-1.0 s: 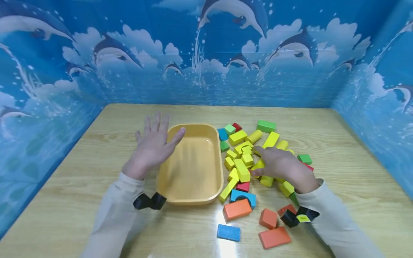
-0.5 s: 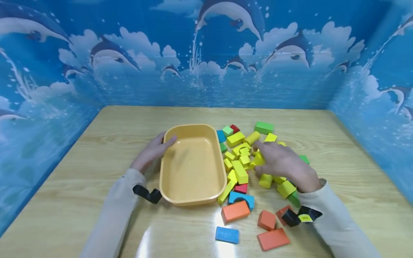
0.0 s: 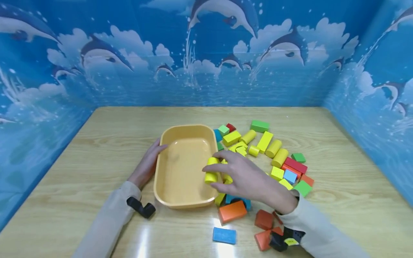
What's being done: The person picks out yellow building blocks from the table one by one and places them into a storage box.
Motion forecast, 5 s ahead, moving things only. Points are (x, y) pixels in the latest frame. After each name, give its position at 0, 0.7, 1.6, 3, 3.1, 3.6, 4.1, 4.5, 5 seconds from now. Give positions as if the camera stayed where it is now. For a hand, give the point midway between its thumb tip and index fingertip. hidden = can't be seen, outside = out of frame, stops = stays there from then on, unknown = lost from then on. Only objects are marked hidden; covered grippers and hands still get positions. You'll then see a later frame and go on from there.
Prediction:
yellow cylinder block: (212, 170) (206, 195) stops
yellow cylinder block: (280, 158) (280, 158) (277, 162) (278, 157) (278, 157) (279, 151) (256, 148) (213, 164) (210, 175)
right hand: (207, 178) (205, 191) (276, 150) (277, 161) (277, 161) (277, 156) (251, 153) (209, 168) (207, 177)

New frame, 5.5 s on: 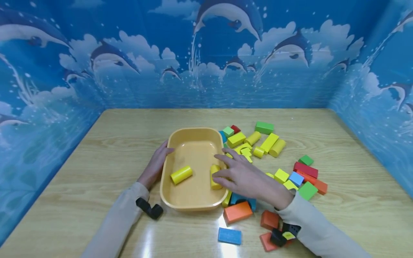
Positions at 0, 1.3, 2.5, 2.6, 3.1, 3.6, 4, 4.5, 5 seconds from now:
yellow cylinder block: (216, 177) (190, 177) stops
yellow cylinder block: (277, 148) (275, 146) (235, 148) (225, 156) (213, 173) (215, 177) stops
right hand: (214, 177) (272, 145) (229, 148) (219, 156) (207, 174) (208, 175) unknown

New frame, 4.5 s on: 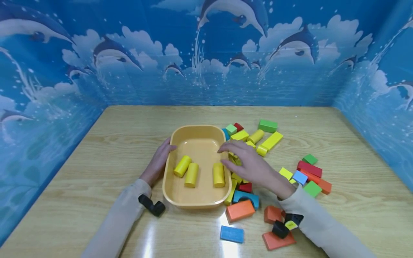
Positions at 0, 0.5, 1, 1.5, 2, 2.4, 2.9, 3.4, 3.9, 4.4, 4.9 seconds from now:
yellow cylinder block: (256, 137) (257, 136) (259, 142) (267, 147) (245, 140) (210, 175) (210, 188) stops
long flat yellow block: (272, 142) (272, 142) (272, 142) (272, 142) (272, 142) (272, 142) (272, 142) (272, 142) (276, 147) (276, 141) (212, 168)
short yellow cylinder block: (262, 151) (262, 151) (266, 157) (286, 163) (290, 163) (295, 164) stops
left hand: (175, 140) (175, 142) (169, 152) (169, 154) (173, 164) (174, 168) (175, 168) unknown
right hand: (220, 157) (255, 135) (254, 143) (263, 150) (239, 145) (205, 182) (207, 182) (262, 141) (274, 147) (271, 143) (209, 174)

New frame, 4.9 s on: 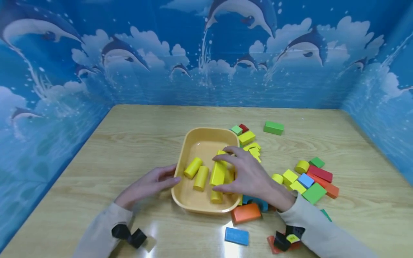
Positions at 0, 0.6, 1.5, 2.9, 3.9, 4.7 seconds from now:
long flat yellow block: (219, 169) (202, 186) stops
small yellow cube: (255, 162) (255, 162) (255, 160) (219, 172) (216, 175) (216, 175)
right hand: (215, 175) (213, 178) (250, 164) (218, 175) (244, 174) (248, 169)

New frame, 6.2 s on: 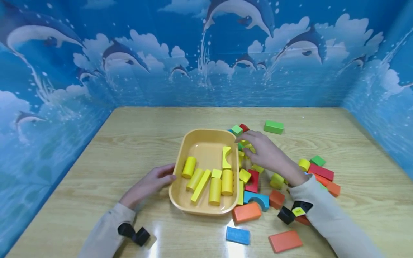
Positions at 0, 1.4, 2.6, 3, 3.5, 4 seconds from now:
small yellow cube: (245, 176) (237, 155) (214, 167) (216, 170) stops
right hand: (238, 148) (235, 156) (218, 163) (247, 144) (254, 144) (250, 144)

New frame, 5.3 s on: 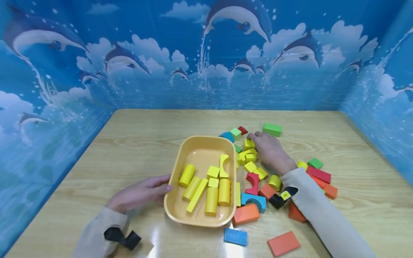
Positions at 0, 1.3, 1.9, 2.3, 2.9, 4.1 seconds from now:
tan plastic storage box: (203, 181) (210, 185) stops
yellow rectangular block: (249, 143) (202, 176) stops
yellow arch block: (247, 155) (247, 155) (246, 154) (247, 154) (245, 140) (212, 162)
left hand: (175, 181) (182, 189) (181, 196) (182, 195) stops
right hand: (253, 141) (205, 173) (247, 154) (248, 157) (244, 144) (215, 167)

